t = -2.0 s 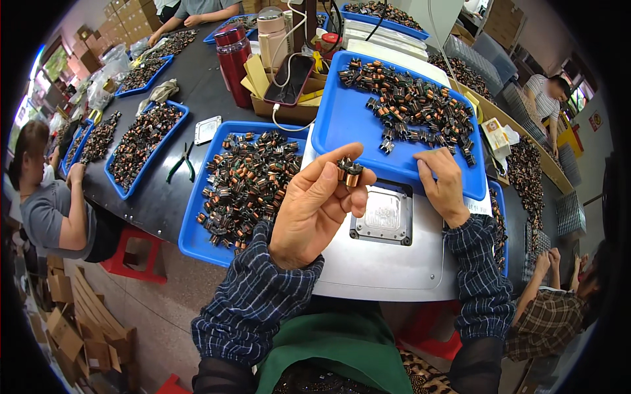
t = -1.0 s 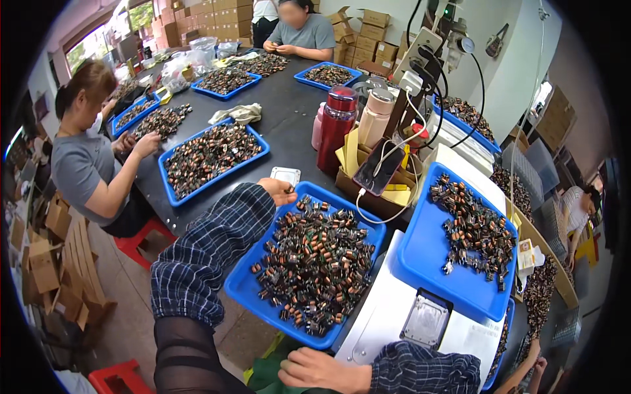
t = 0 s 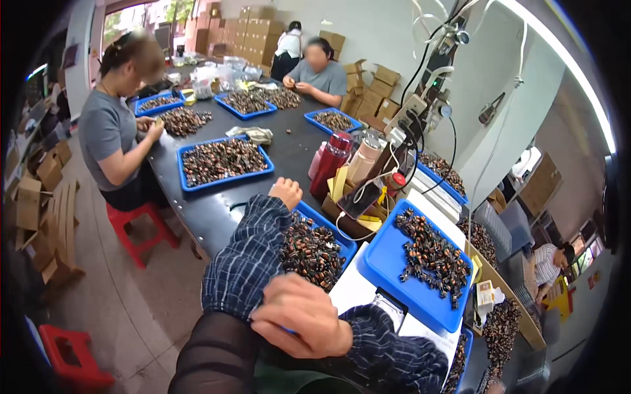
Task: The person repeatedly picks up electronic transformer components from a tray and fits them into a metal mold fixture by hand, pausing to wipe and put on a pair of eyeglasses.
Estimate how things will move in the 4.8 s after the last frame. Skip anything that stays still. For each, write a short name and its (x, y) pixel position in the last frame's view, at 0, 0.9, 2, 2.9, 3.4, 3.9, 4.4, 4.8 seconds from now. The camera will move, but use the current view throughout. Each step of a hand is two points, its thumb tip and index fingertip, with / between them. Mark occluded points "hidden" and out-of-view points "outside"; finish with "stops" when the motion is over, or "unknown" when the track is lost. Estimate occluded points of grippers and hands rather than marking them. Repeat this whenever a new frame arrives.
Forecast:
left hand: (294, 194)/(292, 191) (280, 190)/(275, 186) (272, 121)/(269, 114) (454, 275)/(466, 263) (428, 318)/(442, 310) stops
right hand: (250, 335)/(247, 315) outside/(117, 393) outside (256, 366)/(248, 345) (258, 370)/(247, 353) (254, 371)/(246, 361) (262, 378)/(248, 355) (257, 377)/(244, 362)

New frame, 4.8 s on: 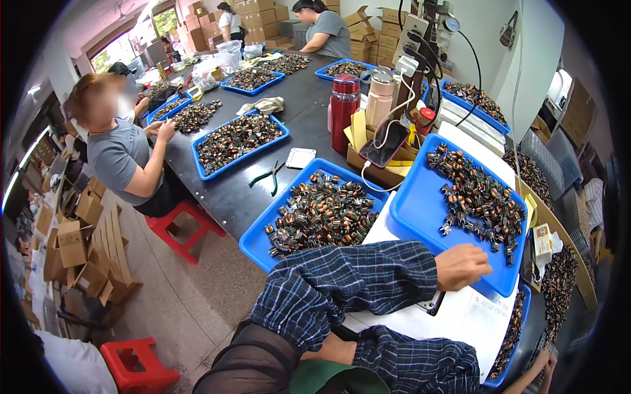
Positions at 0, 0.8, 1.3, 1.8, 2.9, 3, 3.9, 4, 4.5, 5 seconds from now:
small copper-wound transformer: hidden (499, 237) (491, 232) (424, 273) hidden hidden hidden hidden hidden hidden
small copper-wound transformer: hidden hidden (431, 203) (424, 221) (422, 277) (422, 277) hidden hidden hidden hidden
small copper-wound transformer: hidden hidden hidden hidden hidden hidden (442, 272) (435, 268) (420, 283) (417, 280)
small copper-wound transformer: hidden hidden hidden (432, 228) (432, 228) (432, 228) (430, 227) (433, 224) (432, 226) (420, 240)
left hand: (472, 274)/(484, 267) (440, 214)/(443, 199) (426, 211)/(430, 201) (422, 224)/(430, 209) (417, 274)/(426, 268) (418, 275)/(426, 270) (428, 224)/(424, 212) (433, 226)/(429, 220) (427, 227)/(436, 218) (415, 243)/(425, 233)
right hand: (292, 358)/(277, 343) (491, 237)/(501, 227) (490, 235)/(493, 224) (424, 276)/(424, 268) (494, 235)/(493, 230) (492, 234)/(494, 229) (433, 263)/(432, 261) (431, 272)/(430, 264) (425, 282)/(424, 274) (420, 280)/(417, 273)

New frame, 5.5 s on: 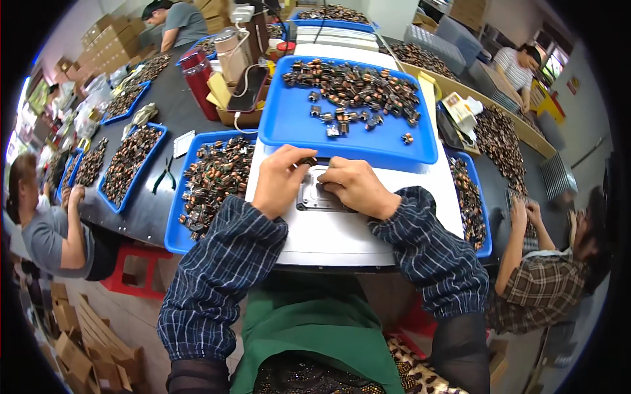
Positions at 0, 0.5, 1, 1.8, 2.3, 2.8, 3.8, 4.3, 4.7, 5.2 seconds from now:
small copper-wound transformer: (309, 161) (312, 165) (333, 186) hidden hidden hidden hidden hidden hidden hidden
small copper-wound transformer: hidden hidden hidden (371, 125) (390, 114) (346, 162) (397, 138) hidden hidden hidden
small copper-wound transformer: hidden hidden hidden hidden (315, 98) (310, 148) (330, 180) (330, 179) (330, 177) (328, 184)
left hand: (305, 166)/(314, 153) (308, 170)/(312, 156) (327, 186)/(335, 179) (246, 148)/(244, 138) (318, 121)/(323, 112) (313, 154)/(315, 141) (329, 184)/(334, 173) (335, 187)/(342, 179) (330, 183)/(337, 169) (172, 99)/(173, 101)
right hand: (328, 185)/(325, 180) (329, 187)/(322, 180) (394, 115)/(394, 116) (374, 128)/(372, 113) (396, 108)/(389, 101) (352, 170)/(345, 158) (395, 145)/(394, 132) (477, 178)/(481, 172) (350, 188)/(346, 141) (242, 273)/(231, 239)

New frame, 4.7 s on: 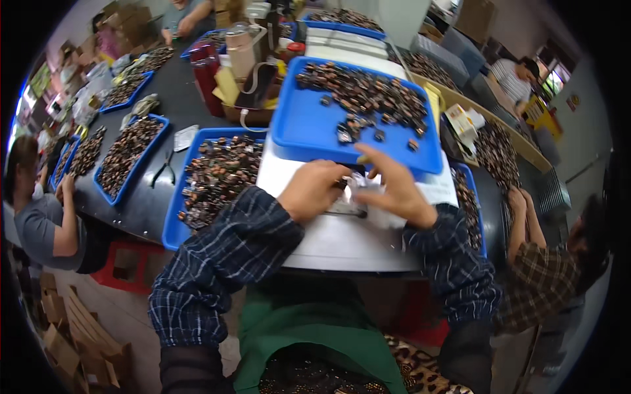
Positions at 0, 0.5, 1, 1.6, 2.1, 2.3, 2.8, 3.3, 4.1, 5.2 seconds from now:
pink metal-framed eyeglasses: hidden (164, 57) (176, 74) (143, 81) (267, 184) (410, 235) (475, 278) (370, 245) (422, 339) hidden
left hand: (341, 189)/(348, 176) (179, 91)/(179, 93) (181, 72)/(173, 74) (142, 83)/(146, 83) (274, 185)/(296, 188) (397, 229)/(415, 233) (399, 286)/(407, 265) (268, 249)/(264, 233) (173, 340)/(181, 303) (294, 282)/(322, 241)
right hand: (360, 195)/(359, 148) (248, 275)/(237, 239) (257, 256)/(246, 229) (248, 260)/(240, 230) (348, 178)/(335, 157) (428, 238)/(424, 229) (479, 242)/(492, 235) (464, 242)/(488, 220) (558, 317)/(581, 294) (534, 285)/(560, 266)

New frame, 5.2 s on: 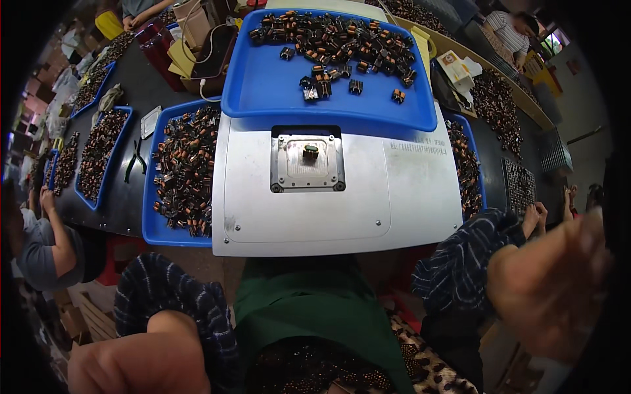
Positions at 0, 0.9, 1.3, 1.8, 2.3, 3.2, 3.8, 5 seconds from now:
pink metal-framed eyeglasses: hidden hidden outside (512, 90) (481, 33) hidden hidden (524, 63)
right hand: (541, 307)/(576, 305) (560, 318)/(577, 327) (593, 286)/(599, 242) unknown

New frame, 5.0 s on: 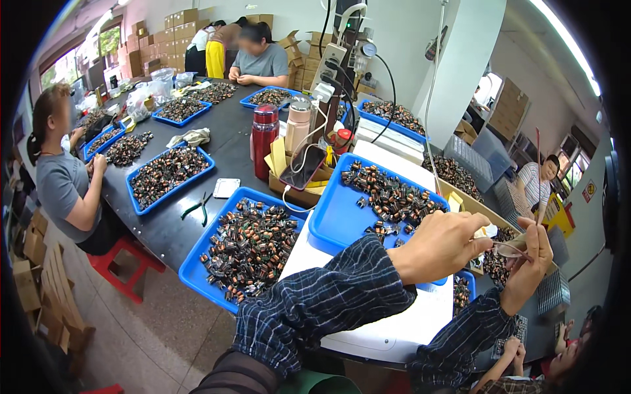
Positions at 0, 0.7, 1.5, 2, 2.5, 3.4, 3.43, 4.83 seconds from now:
pink metal-framed eyeglasses: (501, 247) (480, 238) (425, 190) (435, 208) (444, 230) (450, 241) (450, 241) hidden
left hand: (486, 243)/(483, 222) (496, 219)/(490, 201) (428, 168)/(420, 158) (429, 176)/(412, 141) (318, 211)/(315, 190) (316, 222)/(315, 212) (318, 222)/(318, 211) (373, 244)/(375, 229)
right hand: (536, 223)/(521, 220) (532, 243)/(512, 243) (427, 201)/(418, 206) (437, 215)/(428, 208) (443, 239)/(443, 238) (456, 223)/(458, 217) (462, 220)/(463, 214) (357, 291)/(352, 284)

